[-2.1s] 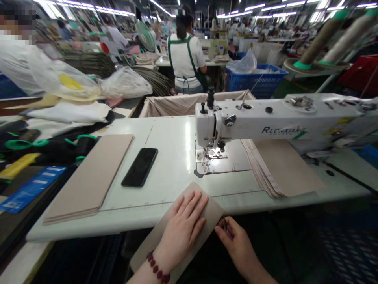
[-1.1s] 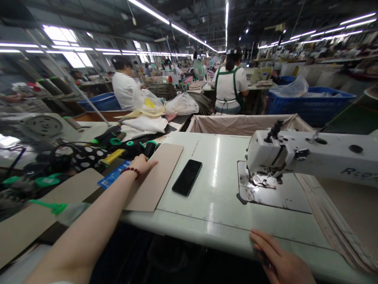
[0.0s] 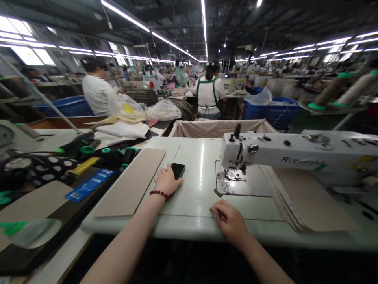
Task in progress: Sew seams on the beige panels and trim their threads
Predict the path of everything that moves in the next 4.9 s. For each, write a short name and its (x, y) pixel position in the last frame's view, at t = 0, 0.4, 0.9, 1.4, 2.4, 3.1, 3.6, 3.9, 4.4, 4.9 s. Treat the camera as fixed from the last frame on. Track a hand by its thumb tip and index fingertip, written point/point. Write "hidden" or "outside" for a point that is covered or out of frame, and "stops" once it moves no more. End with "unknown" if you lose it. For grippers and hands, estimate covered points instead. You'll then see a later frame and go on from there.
black smartphone: (173, 177) (224, 219) (234, 246) (227, 239) (230, 246) stops
small metal thread snips: (221, 214) (241, 219) (256, 236) (249, 258) (261, 281) outside outside outside outside outside
left hand: (181, 178)/(169, 166) (233, 236)/(212, 197) (222, 231)/(232, 223) (215, 229)/(221, 216) (213, 233)/(223, 223) stops
right hand: (215, 214)/(211, 215) (234, 217)/(227, 221) (244, 235)/(239, 237) (231, 267)/(233, 229) (249, 273)/(236, 247) outside outside outside outside outside

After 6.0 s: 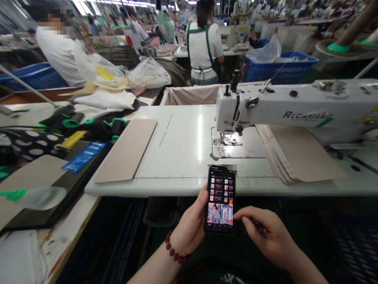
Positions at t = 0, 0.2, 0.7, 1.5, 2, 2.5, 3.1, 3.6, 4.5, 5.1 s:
small metal thread snips: (260, 226) (260, 227) (259, 227) (258, 224) (258, 225) (257, 221) (254, 225) (251, 231) (252, 226) (253, 223)
left hand: (206, 191)/(216, 182) (206, 191)/(217, 183) (207, 192)/(217, 182) (207, 194)/(218, 185) (208, 194)/(218, 184) (210, 194)/(219, 183) (210, 193)/(220, 182) (210, 192)/(220, 183) (210, 193)/(220, 184) (213, 195)/(219, 182)
right hand: (243, 221)/(235, 220) (243, 223)/(234, 219) (243, 222)/(233, 218) (244, 220)/(234, 215) (243, 221)/(234, 216) (242, 216)/(231, 202) (241, 224)/(229, 209) (239, 231)/(224, 217) (238, 224)/(226, 209) (239, 222)/(228, 207)

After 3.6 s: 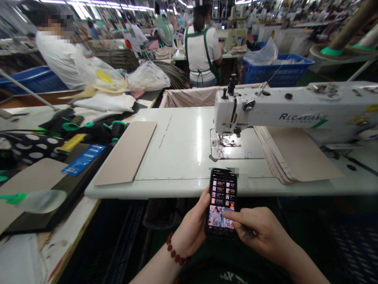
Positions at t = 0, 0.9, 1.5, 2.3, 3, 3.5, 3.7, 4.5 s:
small metal thread snips: (249, 230) (251, 225) (251, 223) (253, 219) (254, 218) (253, 217) stops
right hand: (238, 231)/(223, 217) (237, 224)/(225, 210) (238, 222)/(227, 208) (239, 215)/(228, 201) stops

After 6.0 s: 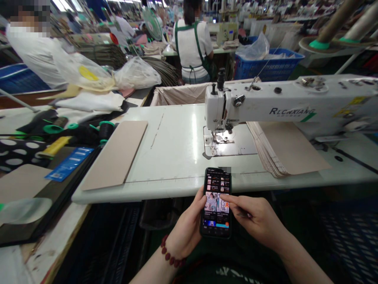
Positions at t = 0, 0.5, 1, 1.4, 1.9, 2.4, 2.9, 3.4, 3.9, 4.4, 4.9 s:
small metal thread snips: (245, 213) (246, 218) (237, 225) (251, 215) (251, 213) (250, 214) (248, 214) (239, 213) (247, 213) (252, 215) (254, 217)
right hand: (232, 211)/(223, 199) (234, 215)/(224, 201) (226, 222)/(214, 204) (235, 208)/(229, 214) (235, 208)/(227, 207) (234, 209)/(226, 207) (233, 209)/(223, 202) (230, 209)/(219, 191) (237, 208)/(227, 190) (241, 211)/(230, 195) (243, 211)/(233, 197)

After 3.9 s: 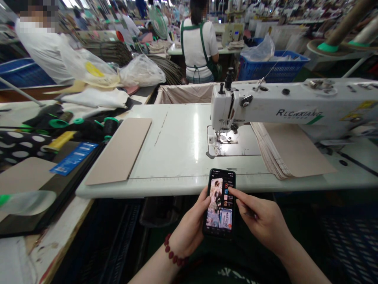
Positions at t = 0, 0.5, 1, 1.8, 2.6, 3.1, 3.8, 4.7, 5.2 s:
small metal thread snips: (251, 213) (256, 215) (259, 217) (255, 252) (251, 256) (256, 249) (256, 227) (250, 223) (252, 224)
right hand: (240, 208)/(231, 190) (244, 211)/(234, 195) (247, 211)/(237, 196) (241, 240)/(227, 233) (238, 247)/(226, 241) (241, 240)/(229, 233) (242, 222)/(232, 212) (238, 220)/(227, 205) (238, 220)/(227, 206)

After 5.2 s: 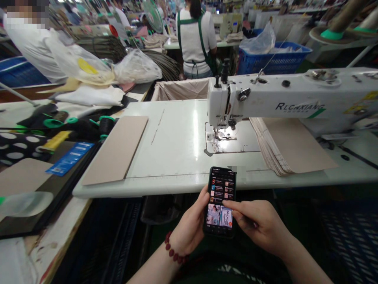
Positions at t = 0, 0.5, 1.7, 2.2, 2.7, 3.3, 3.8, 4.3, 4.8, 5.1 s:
small metal thread snips: (250, 222) (258, 218) (239, 231) (251, 221) (237, 233) (234, 231) (233, 236) (234, 222) (239, 222) (237, 220)
right hand: (236, 218)/(225, 205) (241, 212)/(229, 200) (227, 226)/(214, 211) (238, 213)/(228, 202) (235, 225)/(223, 217) (234, 223)/(220, 214) (229, 226)/(221, 219) (235, 215)/(223, 207) (239, 212)/(227, 204) (237, 213)/(225, 204)

